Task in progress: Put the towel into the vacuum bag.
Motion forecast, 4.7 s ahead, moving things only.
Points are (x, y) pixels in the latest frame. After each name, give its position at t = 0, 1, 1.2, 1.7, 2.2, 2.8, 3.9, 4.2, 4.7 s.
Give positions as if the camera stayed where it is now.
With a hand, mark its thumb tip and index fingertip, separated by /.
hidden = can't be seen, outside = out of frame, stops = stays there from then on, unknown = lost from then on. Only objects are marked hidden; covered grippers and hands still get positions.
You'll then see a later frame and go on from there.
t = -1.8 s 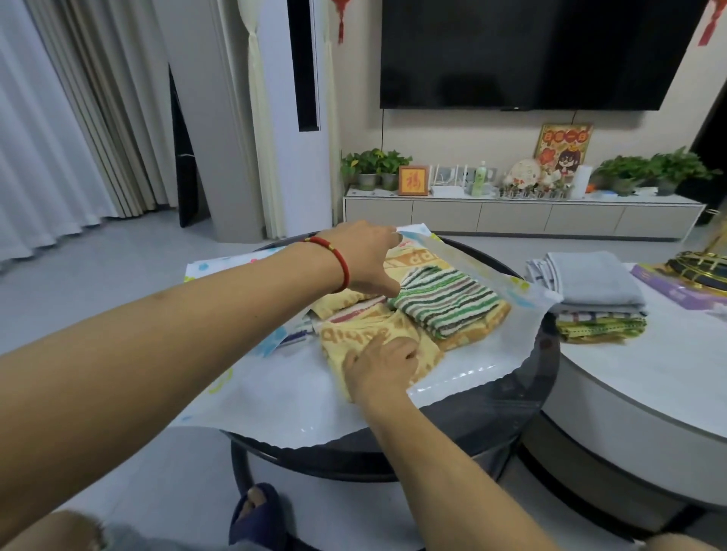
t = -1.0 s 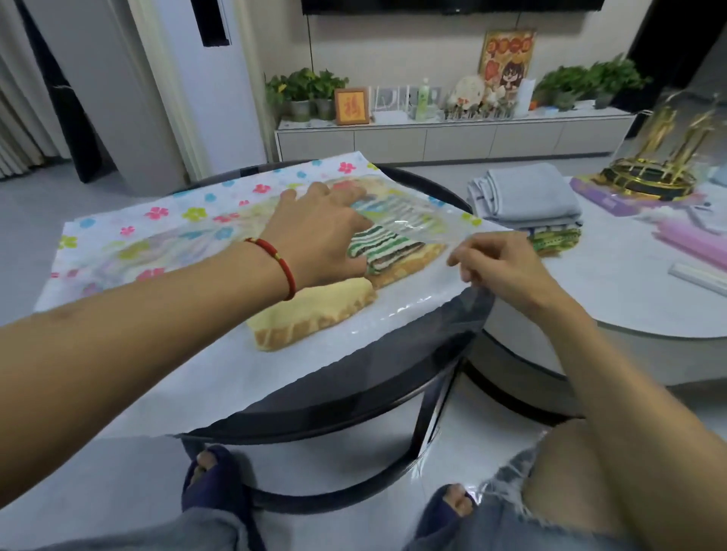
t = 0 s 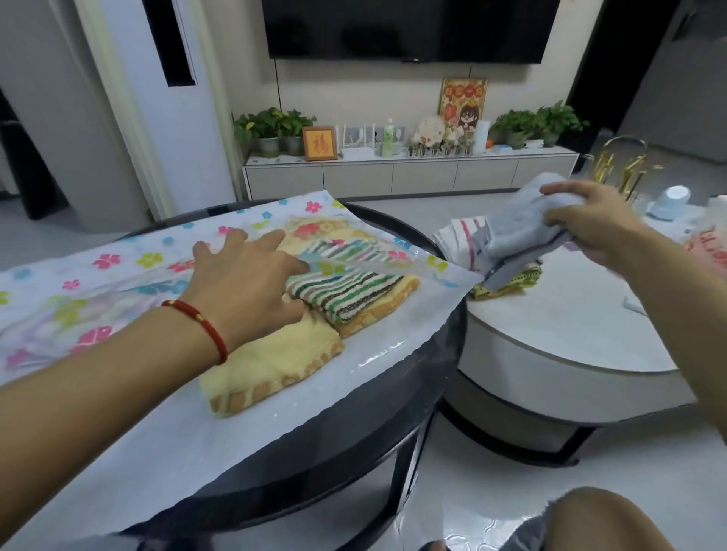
flower-print vacuum bag: (222, 318) (209, 335) (202, 334) (202, 323) (280, 294) (257, 300) (176, 337) (174, 337) (198, 325)
gray towel: (525, 225) (233, 323) (242, 329) hidden hidden hidden (220, 337) stops
white towel with red and blue stripes: (463, 241) (463, 241) (463, 241) (463, 241) (484, 242) (490, 249) (21, 317) (60, 387) (65, 412)
left hand: (305, 303)/(310, 266) (225, 277)/(219, 226) (235, 301)/(238, 246) (341, 326)/(352, 280) (418, 283)/(402, 262) (356, 306)/(366, 267) outside/(78, 257) (21, 421)/(75, 249) (236, 360)/(254, 271)
right hand: (544, 220)/(536, 196) (234, 360)/(267, 318) (245, 370)/(273, 323) (486, 286)/(477, 287) (512, 247)/(514, 244) (517, 247)/(502, 234) (103, 303)/(105, 261) (111, 420)/(100, 389) (380, 345)/(369, 351)

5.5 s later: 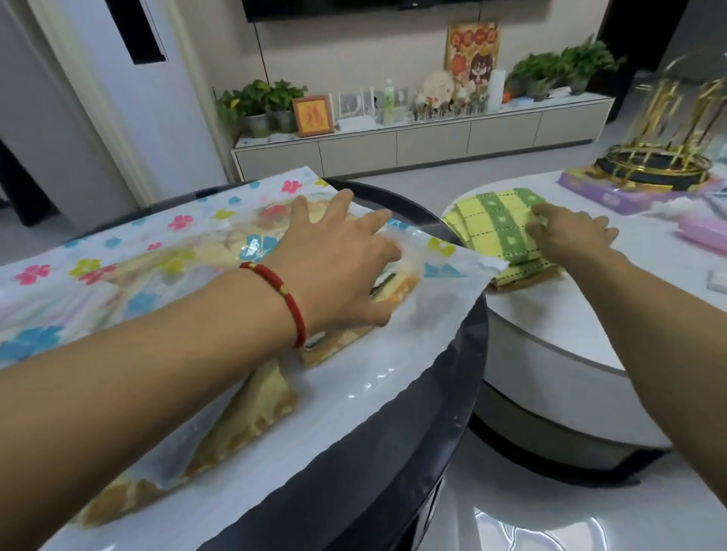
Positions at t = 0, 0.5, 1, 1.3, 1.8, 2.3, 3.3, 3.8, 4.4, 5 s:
flower-print vacuum bag: (227, 312) (155, 330) (9, 415) outside outside (43, 387) (175, 334) (5, 410) (2, 414) (115, 352)
green and yellow checked towel: (500, 227) (528, 247) outside hidden outside outside stops
green and yellow checked towel: (523, 270) (523, 270) (523, 270) (523, 270) (523, 270) (523, 270) (511, 233) (641, 375) (228, 251) (199, 251)
left hand: (393, 306)/(398, 254) (331, 333)/(314, 307) (59, 516)/(96, 386) outside outside (226, 376)/(233, 301) (310, 344)/(319, 273) (234, 338)/(244, 228) (124, 268)/(160, 133) (344, 323)/(360, 241)
right hand: (530, 223)/(536, 213) (566, 238)/(548, 215) (599, 403)/(510, 360) (54, 546)/outside (45, 412)/(33, 371) (491, 288)/(480, 297) (535, 238)/(539, 202) outside/(645, 299) (273, 301)/(255, 278) (541, 304)/(525, 287)

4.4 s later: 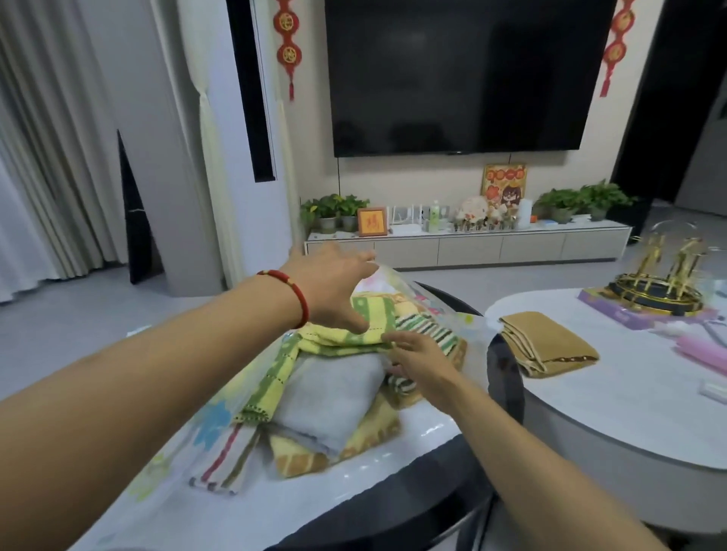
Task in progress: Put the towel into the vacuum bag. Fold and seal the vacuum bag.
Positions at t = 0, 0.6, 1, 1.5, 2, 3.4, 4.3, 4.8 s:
flower-print vacuum bag: (301, 386) (325, 370) (364, 358) (354, 361) (355, 368) (311, 392) (296, 379) (296, 368)
green and yellow checked towel: (352, 324) (331, 321) stops
tan towel: (548, 343) (548, 343) (551, 339) (570, 354) (568, 368) (348, 320) (357, 313) (357, 313)
left hand: (366, 327)/(376, 271) (442, 371)/(449, 327) (469, 360)/(457, 323) (461, 375)/(458, 334) (458, 384)/(455, 339) (328, 298)/(338, 259) (350, 454)/(366, 402) (336, 412)/(339, 349)
right hand: (391, 357)/(380, 342) (563, 385)/(550, 373) (542, 356)/(562, 342) (586, 388)/(591, 391) (589, 378)/(603, 362) (365, 344)/(356, 326) (483, 375)/(448, 341) (359, 450)/(358, 431)

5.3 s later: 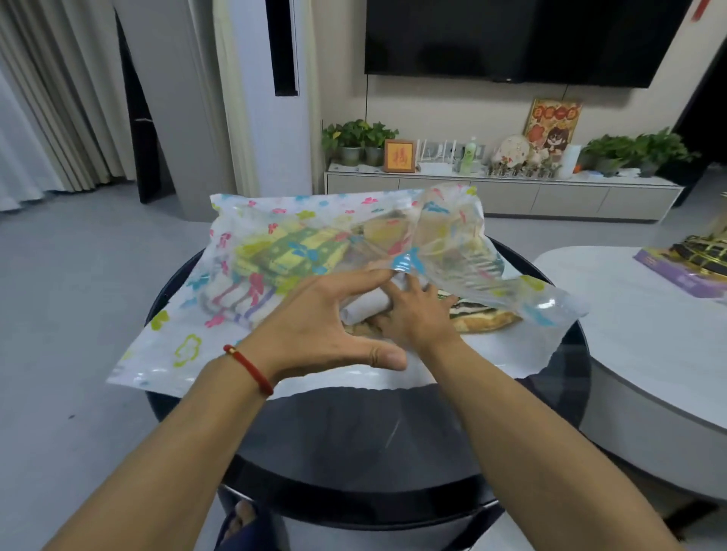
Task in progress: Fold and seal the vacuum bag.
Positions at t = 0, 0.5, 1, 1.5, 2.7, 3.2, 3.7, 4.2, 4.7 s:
flower-print vacuum bag: (346, 278) (352, 272) (365, 301) (401, 323) (401, 314) (402, 318) (400, 317) (394, 316) (363, 313)
yellow patterned towel: (366, 327) (376, 320) (389, 362) stops
small white sealing clip: (577, 307) (577, 307) (577, 307) hidden (637, 395) (544, 409) (531, 401) (416, 408) (371, 412)
left hand: (407, 357)/(409, 270) (415, 369)/(422, 272) (421, 411)/(422, 337) (494, 464)/(452, 452) (623, 403)/(617, 405) (554, 413)/(538, 418) (541, 410)/(529, 407) (427, 412)/(417, 410) (368, 413)/(359, 412)
right hand: (369, 314)/(378, 273) (384, 320)/(405, 285) (431, 397)/(426, 367) (639, 357)/(621, 356) (634, 387)/(619, 394) (644, 379)/(656, 405) (568, 410)/(539, 402) (553, 435)/(530, 394) (487, 429)/(455, 403)

